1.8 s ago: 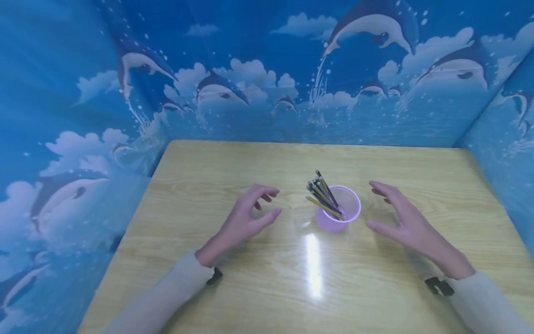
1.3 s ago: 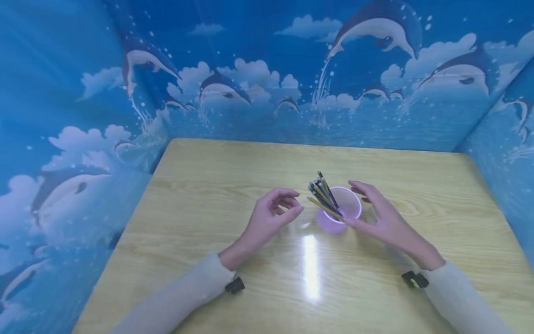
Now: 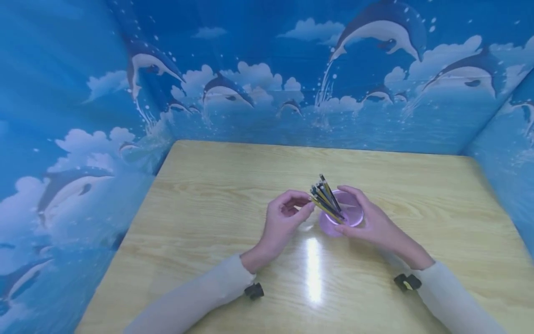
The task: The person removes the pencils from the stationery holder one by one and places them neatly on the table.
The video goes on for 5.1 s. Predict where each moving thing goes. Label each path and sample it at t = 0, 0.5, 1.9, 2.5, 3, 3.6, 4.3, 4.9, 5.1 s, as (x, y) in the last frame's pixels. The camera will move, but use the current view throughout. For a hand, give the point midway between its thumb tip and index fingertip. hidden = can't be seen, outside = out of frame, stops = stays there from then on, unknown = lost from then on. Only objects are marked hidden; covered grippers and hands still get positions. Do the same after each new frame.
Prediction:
yellow pencil: (327, 211) (321, 207) (273, 201) (268, 212) (275, 213) (281, 218) (277, 219) (278, 217) (278, 223)
left hand: (311, 203) (304, 195) (270, 169) (274, 175) (280, 183) (283, 189) stops

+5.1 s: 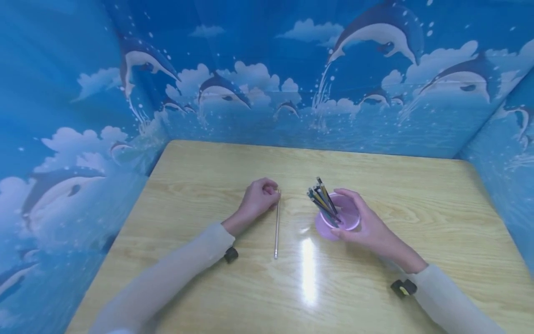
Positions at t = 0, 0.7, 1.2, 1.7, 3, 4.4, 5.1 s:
teal pencil: hidden (322, 209) (322, 209) (322, 209) (285, 189) (250, 211) (261, 218)
left hand: (278, 192) (291, 191) (308, 198) (309, 199) (266, 172) (253, 175) (266, 186)

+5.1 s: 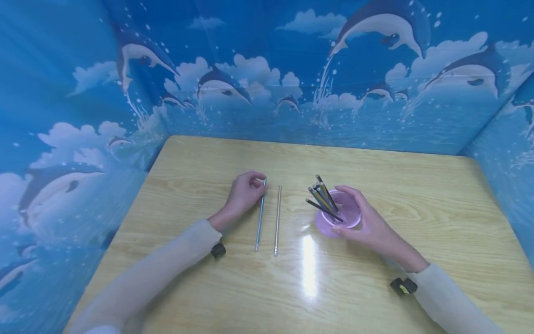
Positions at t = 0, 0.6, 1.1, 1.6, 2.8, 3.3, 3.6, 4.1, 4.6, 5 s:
teal pencil: (261, 215) (266, 217) (266, 218) (267, 219) (267, 219) (271, 190) stops
left hand: (266, 183) (270, 186) (272, 187) (272, 188) (272, 189) (270, 186) (270, 184) (289, 191) (305, 204) (308, 204)

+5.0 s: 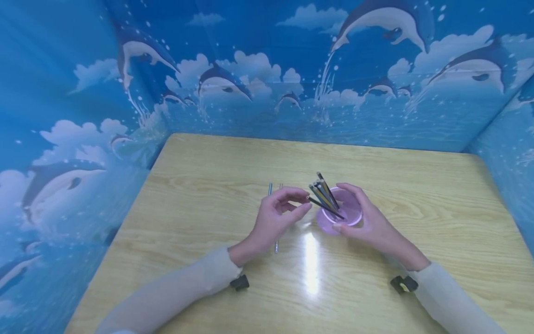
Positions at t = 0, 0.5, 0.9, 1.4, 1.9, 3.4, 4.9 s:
black pencil: (325, 208) (326, 208) (323, 207) (317, 204) (308, 197) (250, 204) (254, 217)
left hand: (308, 202) (308, 202) (306, 197) (296, 188) (284, 177) (243, 167) (262, 185)

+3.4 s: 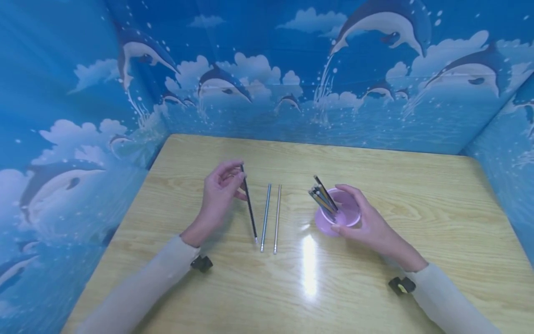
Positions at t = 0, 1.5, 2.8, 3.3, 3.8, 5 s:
black pencil: (249, 204) (253, 218) stops
left hand: (243, 168) (261, 186) (262, 187) (256, 183) (265, 182) (313, 198)

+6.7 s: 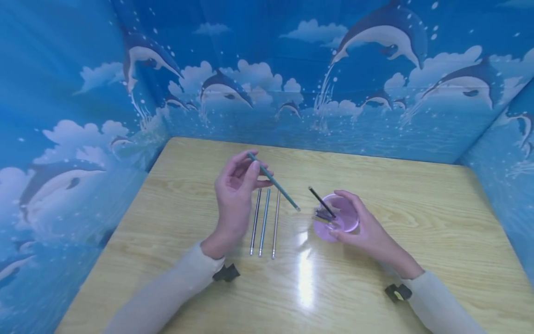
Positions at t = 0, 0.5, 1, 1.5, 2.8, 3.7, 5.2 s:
teal pencil: (274, 182) (249, 197) (232, 207) (232, 215) (244, 216) (244, 219) (242, 229)
left hand: (258, 159) (238, 163) (227, 172) (235, 181) (251, 188) (252, 190) (264, 187)

